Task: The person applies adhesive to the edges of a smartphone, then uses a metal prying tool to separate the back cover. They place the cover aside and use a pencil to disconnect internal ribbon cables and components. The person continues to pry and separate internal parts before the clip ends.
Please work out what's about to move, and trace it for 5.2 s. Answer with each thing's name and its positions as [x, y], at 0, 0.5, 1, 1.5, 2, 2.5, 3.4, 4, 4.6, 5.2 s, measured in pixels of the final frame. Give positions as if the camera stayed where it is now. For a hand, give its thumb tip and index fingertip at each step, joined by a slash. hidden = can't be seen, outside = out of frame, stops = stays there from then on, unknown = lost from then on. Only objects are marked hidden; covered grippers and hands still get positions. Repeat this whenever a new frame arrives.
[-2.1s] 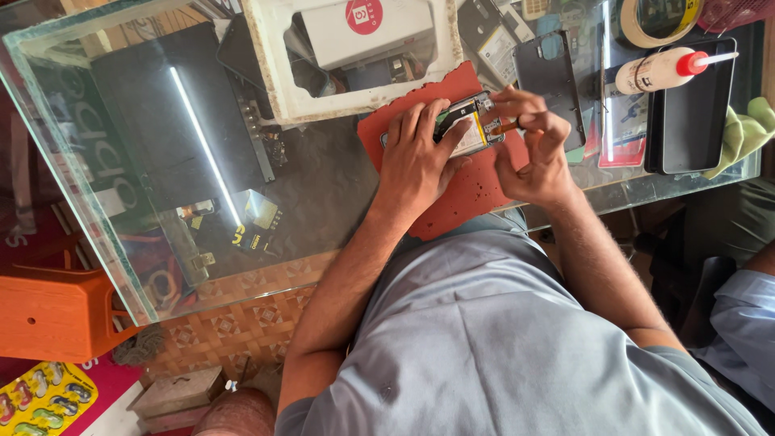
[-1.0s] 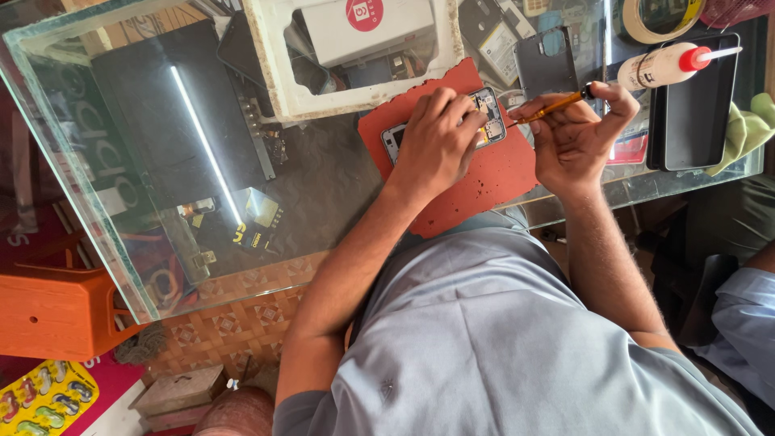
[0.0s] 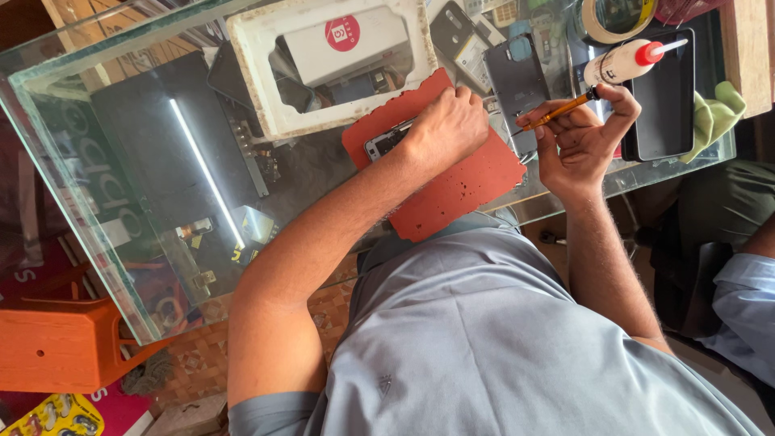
opened smartphone: [394, 140] [389, 142] [390, 144] [439, 129] [427, 130] [427, 131] [428, 131] [425, 132] [422, 130] [408, 143]
orange precision screwdriver: [557, 113] [523, 118] [509, 123] [489, 134] [500, 122] [485, 127] [478, 184] stops
black phone back cover: [518, 82] [518, 82] [518, 82] [518, 82] [518, 82] [518, 82] [518, 82] [518, 82] [518, 82] [535, 74]
left hand: [460, 126]/[456, 122] [469, 123]/[461, 119] [468, 119]/[459, 117] [436, 143]/[437, 130] [430, 158]/[430, 149] [429, 159]/[430, 151] [429, 157]/[429, 151] [441, 173]/[443, 161] [443, 185]/[441, 171] [503, 109]/[504, 95]
right hand: [541, 122]/[593, 96] [509, 131]/[557, 96] [499, 137]/[535, 112] [485, 145]/[496, 133] [484, 133]/[512, 110] [492, 140]/[506, 119] [484, 145]/[488, 140] [481, 136]/[497, 132] [478, 139]/[503, 133] [527, 112]/[543, 104]

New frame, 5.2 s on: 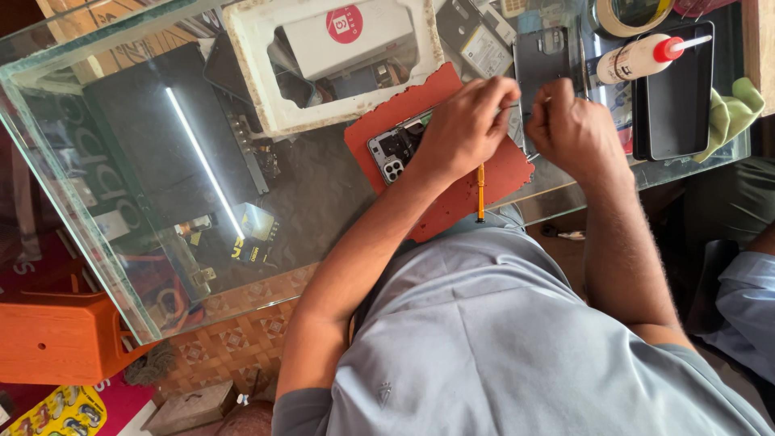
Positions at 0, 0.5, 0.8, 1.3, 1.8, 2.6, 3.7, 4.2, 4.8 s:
opened smartphone: [409, 142] [401, 142] [434, 127] [405, 143] [401, 147] stops
orange precision screwdriver: [481, 188] [481, 188] [481, 188] [484, 180] [495, 145] [473, 133] [450, 134] [457, 133] [458, 135]
black phone back cover: [542, 70] [547, 68] [526, 88] stops
left hand: [509, 106]/[510, 91] [488, 121]/[487, 98] [461, 154]/[459, 109] [427, 172]/[433, 130] [427, 172]/[429, 137] [430, 169]/[414, 127] [434, 168]/[421, 127] [432, 167]/[432, 139] [431, 167]/[433, 140]
right hand: [533, 107]/[550, 99] [551, 101]/[554, 94] [492, 147]/[516, 135] [474, 174]/[489, 162] [499, 146]/[487, 133] [475, 134]/[499, 126] [453, 144]/[466, 127] [452, 132]/[470, 115] [451, 139]/[469, 123]

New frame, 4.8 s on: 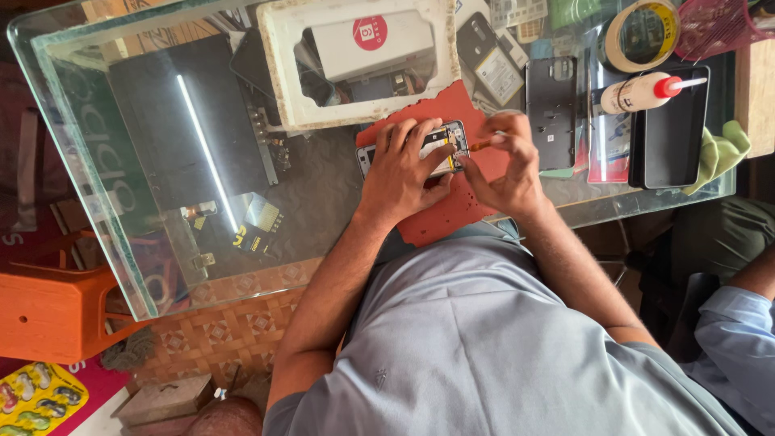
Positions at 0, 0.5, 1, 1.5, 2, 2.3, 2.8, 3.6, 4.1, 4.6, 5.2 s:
opened smartphone: [419, 150] [417, 153] [412, 156] [398, 162] [398, 161] [395, 163] [423, 152] [424, 154] [424, 149] stops
orange precision screwdriver: [482, 144] [473, 146] [508, 139] [536, 140] [537, 137] [523, 137] [487, 125] [459, 128] [477, 115] [477, 119] [493, 112]
left hand: [446, 174]/[452, 148] [447, 175]/[451, 148] [453, 167]/[454, 152] [457, 146]/[456, 140] [461, 143]/[456, 141] [463, 141]/[458, 131] [412, 141]/[412, 138] stops
right hand: [469, 149]/[492, 134] [478, 156]/[490, 143] [501, 145]/[530, 131] [521, 148]/[563, 130] [521, 146]/[566, 122] [510, 146]/[553, 120] [476, 133]/[508, 113] [465, 129]/[471, 112] [469, 124]/[489, 100] [468, 125]/[493, 102] [486, 120]/[514, 98]

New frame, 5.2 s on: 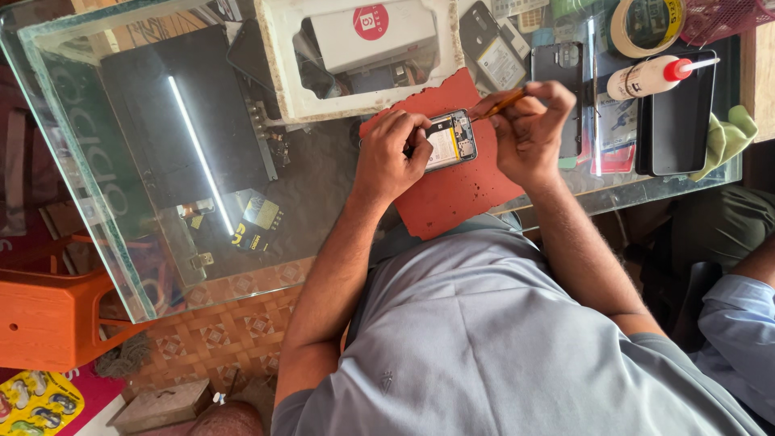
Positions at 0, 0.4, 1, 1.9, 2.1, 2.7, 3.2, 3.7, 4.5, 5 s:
opened smartphone: [434, 140] [407, 146] [404, 148] [416, 146] [416, 146] [416, 146] [416, 146] [430, 143] [426, 151] [426, 151]
orange precision screwdriver: [504, 103] [549, 101] [610, 106] [646, 102] [632, 102] [628, 96] [633, 89] [503, 96] [471, 109] [480, 103]
left hand: [420, 132]/[424, 127] [459, 133]/[461, 122] [452, 119]/[452, 118] [553, 114]/[568, 103] [546, 112]/[558, 104] [531, 112]/[543, 104] [545, 124]/[560, 97] [433, 177]/[406, 130] [344, 146]/[338, 127] [346, 144]/[345, 126]
right hand: [496, 112]/[527, 88] [537, 113]/[592, 74] [595, 113]/[656, 87] [625, 107]/[697, 85] [615, 106]/[682, 81] [611, 100]/[677, 77] [616, 93]/[690, 69] [489, 111]/[527, 87] [477, 114]/[478, 110] [467, 103]/[494, 78]

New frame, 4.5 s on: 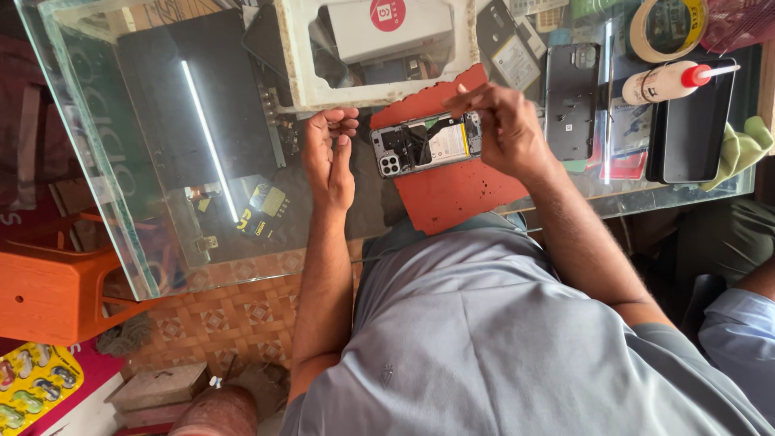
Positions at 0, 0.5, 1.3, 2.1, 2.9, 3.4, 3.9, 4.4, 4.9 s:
opened smartphone: [427, 143] [427, 143] [423, 143] [432, 140] [446, 146] [411, 139] [411, 139] [441, 146] [418, 136]
orange precision screwdriver: [475, 103] [485, 98] [479, 99] [615, 105] [635, 117] [647, 117] [608, 106] [524, 103] [524, 103]
left hand: [346, 133]/[341, 114] [348, 131]/[349, 113] [356, 126]/[358, 112] [455, 109]/[459, 107] [454, 114]/[450, 105] [518, 109]/[522, 102] [503, 110]/[507, 74] [442, 173]/[425, 123] [420, 137]/[414, 109]
right hand: [481, 108]/[481, 103] [471, 98]/[500, 73] [480, 117]/[493, 105] [589, 111]/[646, 104] [613, 127]/[667, 115] [624, 129]/[676, 116] [579, 131]/[624, 88] [581, 115]/[586, 118] [631, 130]/[635, 139]

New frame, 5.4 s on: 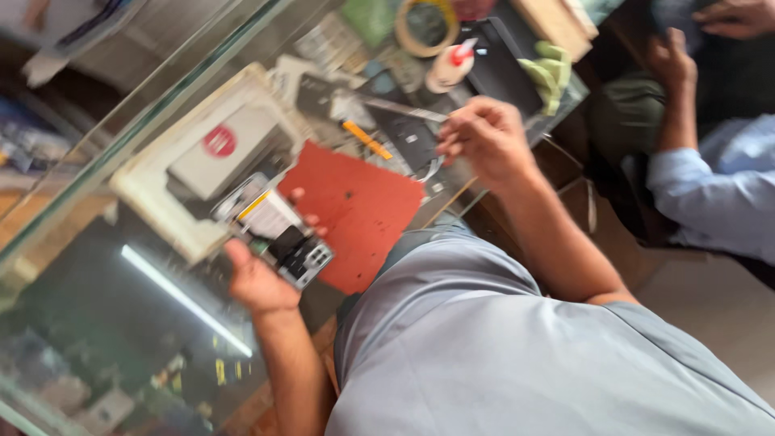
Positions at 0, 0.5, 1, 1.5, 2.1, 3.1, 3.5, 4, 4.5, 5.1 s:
opened smartphone: [274, 230] [261, 263] [268, 223] [282, 226] [274, 238] [282, 234] [283, 234] [277, 236] stops
metal prying tool: [406, 110] [395, 186] [392, 197] [398, 204] [363, 234] [384, 199] [372, 233] [371, 227] [369, 288] [324, 210]
left hand: [225, 249]/[269, 192] [260, 265]/[196, 262] [277, 217]/[210, 214] [290, 220]/[229, 216] [287, 228]/[223, 230] [295, 226]/[230, 231] [297, 226]/[232, 230] [298, 226]/[231, 229] [290, 224]/[226, 236] [289, 219]/[222, 222]
right hand: [464, 111]/[456, 120] [371, 223]/[367, 215] [346, 219]/[345, 211] [351, 225]/[349, 217] [331, 237]/[327, 233] [342, 224]/[342, 218] [341, 230]/[337, 230] [345, 228]/[340, 229] [329, 235]/[328, 238] [340, 230]/[345, 227]

